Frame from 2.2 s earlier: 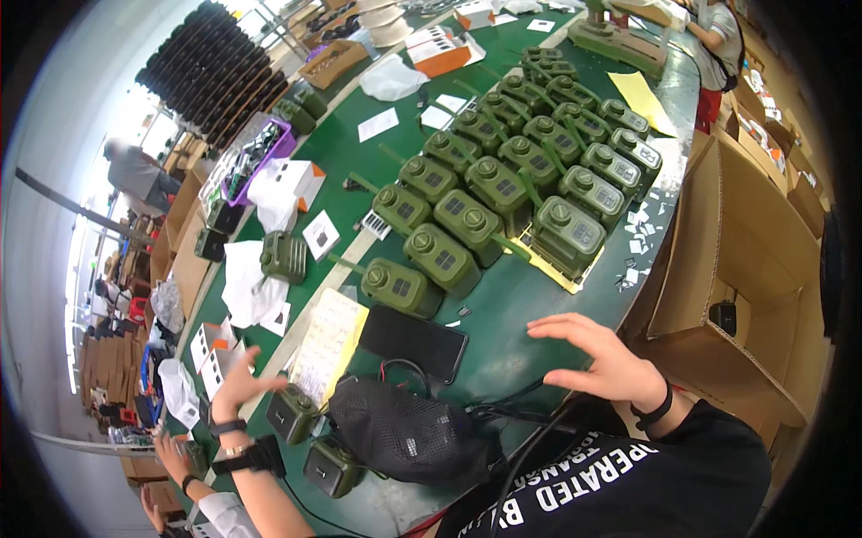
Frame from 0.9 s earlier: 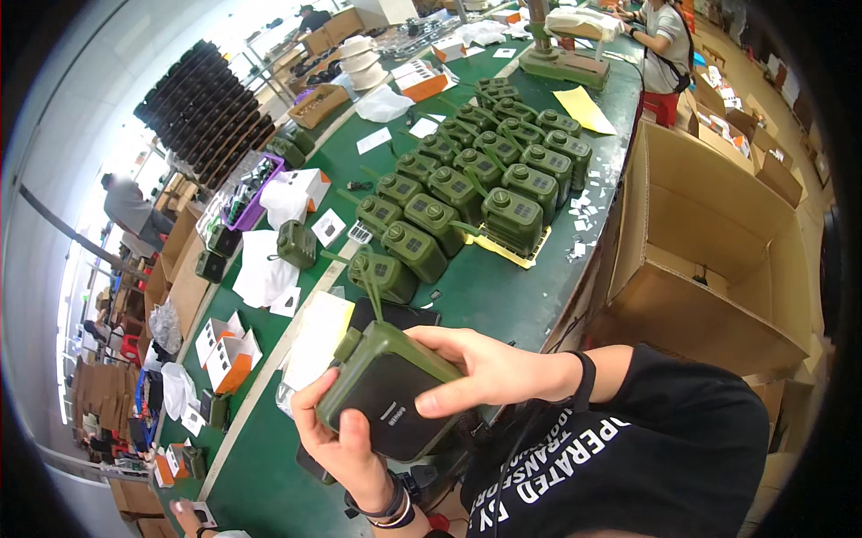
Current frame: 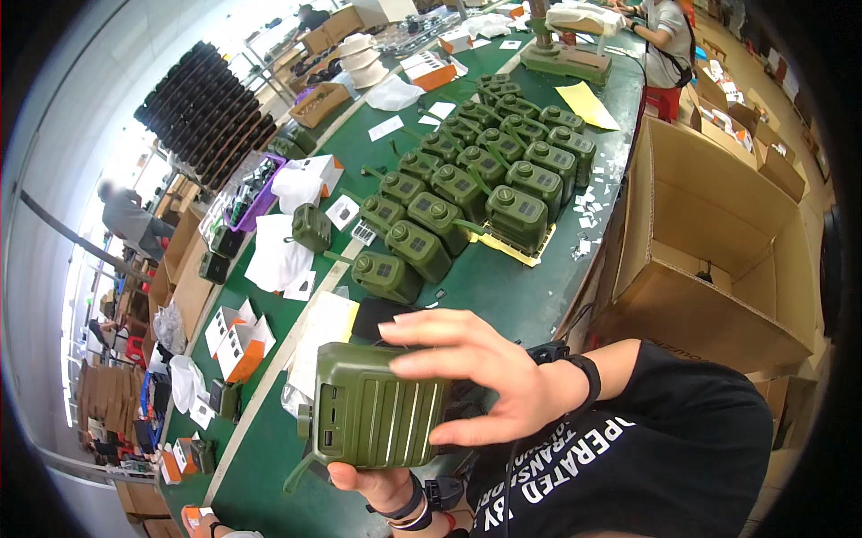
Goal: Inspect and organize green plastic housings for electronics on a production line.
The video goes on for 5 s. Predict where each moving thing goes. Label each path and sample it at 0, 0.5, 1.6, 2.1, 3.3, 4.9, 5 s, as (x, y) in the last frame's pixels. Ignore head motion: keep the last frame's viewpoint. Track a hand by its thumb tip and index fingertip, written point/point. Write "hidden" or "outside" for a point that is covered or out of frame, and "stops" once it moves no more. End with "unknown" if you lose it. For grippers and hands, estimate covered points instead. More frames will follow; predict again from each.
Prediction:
green speaker with black grille: (380, 405) (376, 373) (388, 347) (369, 363) (292, 247) (356, 171) (356, 171)
green speaker with black grille: (224, 399) (224, 399) (224, 399) (224, 399) (224, 399) (386, 416) (390, 416)
left hand: (327, 471)/(340, 383) (321, 386)/(361, 343) (407, 384)/(334, 322) (370, 403)/(333, 333) (300, 256)/(275, 254) (408, 479)/(308, 392) (414, 480)/(320, 391)
right hand: (437, 432)/(404, 363) (411, 419)/(387, 307) (415, 392)/(395, 355) (427, 423)/(399, 368) (477, 359)/(456, 308) (448, 450)/(396, 403) (451, 450)/(401, 407)

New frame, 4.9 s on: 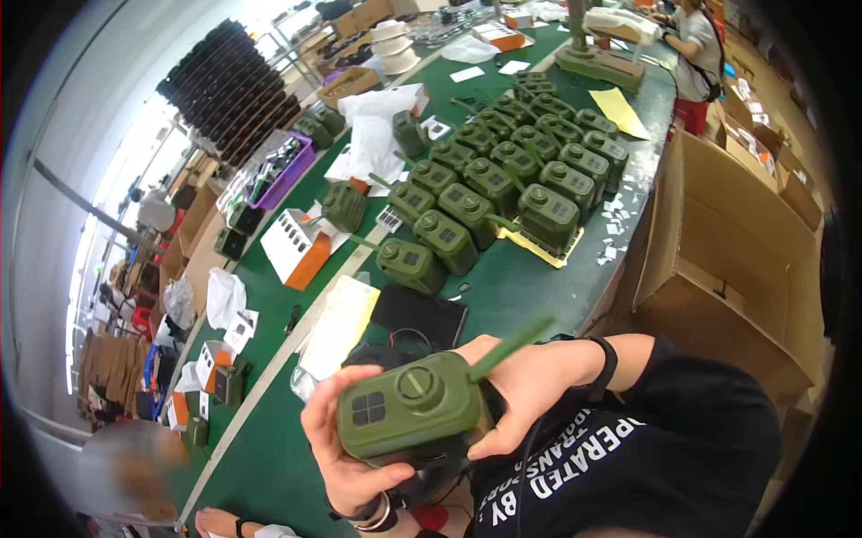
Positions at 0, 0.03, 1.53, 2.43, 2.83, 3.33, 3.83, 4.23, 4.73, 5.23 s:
green speaker with black grille: (412, 412) (417, 412) (417, 359) (402, 372) (317, 306) (297, 261) stops
green speaker with black grille: (331, 436) (331, 436) (331, 436) (331, 436) (331, 436) (331, 436) (300, 467) (385, 403) (450, 468) (424, 438)
left hand: (429, 478)/(330, 381) (434, 480)/(343, 381) (369, 392)/(325, 344) (356, 426)/(369, 355) (309, 310)/(302, 304) (300, 290)/(265, 288) (356, 435)/(295, 423) (439, 406)/(316, 403) (485, 446)/(434, 404) (469, 427)/(422, 406)
right hand: (470, 449)/(420, 398) (473, 450)/(425, 402) (447, 376)/(419, 357) (453, 399)/(437, 325) (492, 340)/(477, 301) (540, 333)/(529, 315) (499, 280)/(481, 270) (457, 372)/(436, 312) (510, 437)/(459, 386) (483, 420)/(447, 362)

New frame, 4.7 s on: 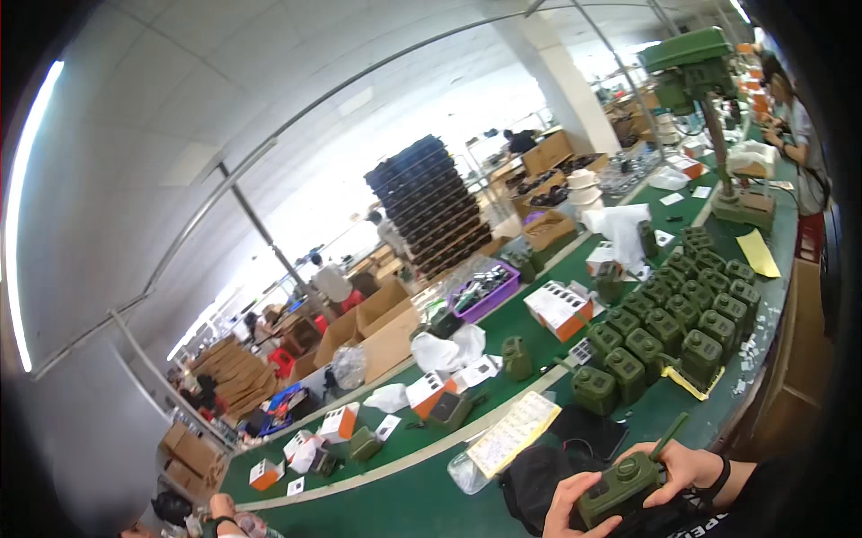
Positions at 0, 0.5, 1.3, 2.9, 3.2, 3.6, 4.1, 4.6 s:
green speaker with black grille: (620, 491) (593, 487) (654, 517) (562, 337) stops
green speaker with black grille: (451, 410) (451, 410) (451, 410) (477, 380) (411, 389) (560, 525) (588, 522) (584, 504)
left hand: (623, 514)/(600, 475) (614, 500)/(590, 477) outside/(553, 525) (487, 390)/(465, 371) (434, 397)/(431, 392) (607, 510)/(521, 504) (595, 526)/(572, 495) (559, 484)/(556, 472)
right hand: (642, 510)/(618, 468) (634, 484)/(615, 448) outside/(629, 506) unknown

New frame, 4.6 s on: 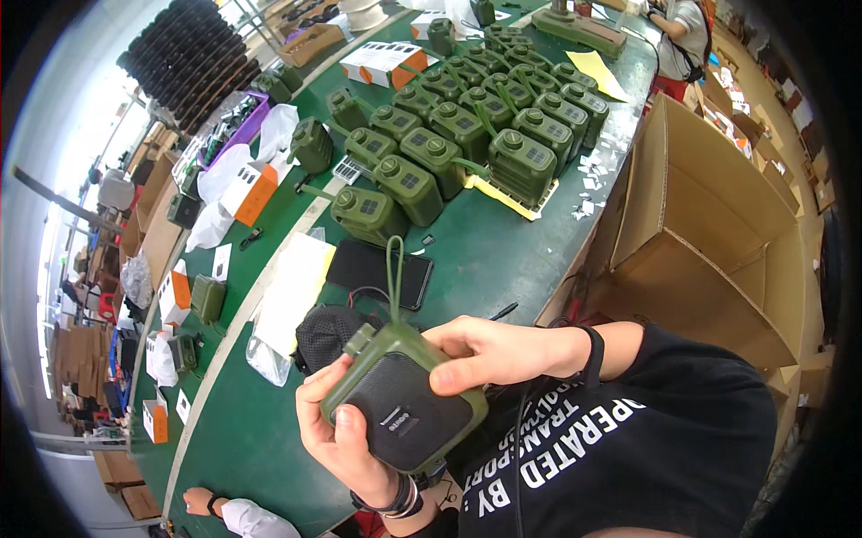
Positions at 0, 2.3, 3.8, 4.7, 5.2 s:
green speaker with black grille: (401, 401) (748, 132) hidden (487, 187) (487, 187)
green speaker with black grille: (207, 297) (207, 297) (207, 297) (265, 202) (264, 198)
right hand: (421, 389)/(398, 382) (772, 177)/(732, 137) unknown

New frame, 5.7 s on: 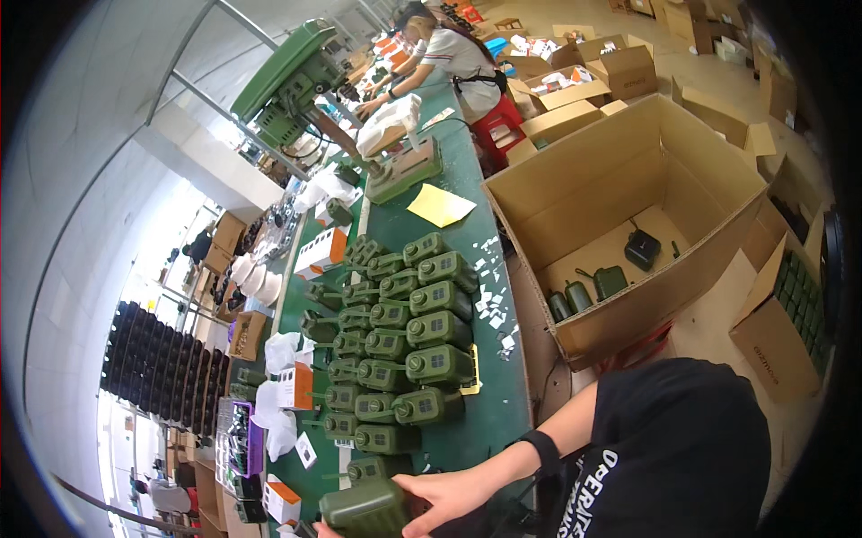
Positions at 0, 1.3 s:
green speaker with black grille: (366, 510) outside
left hand: (409, 528)/(317, 525) outside
right hand: (406, 531)/(385, 503) outside/(378, 505)

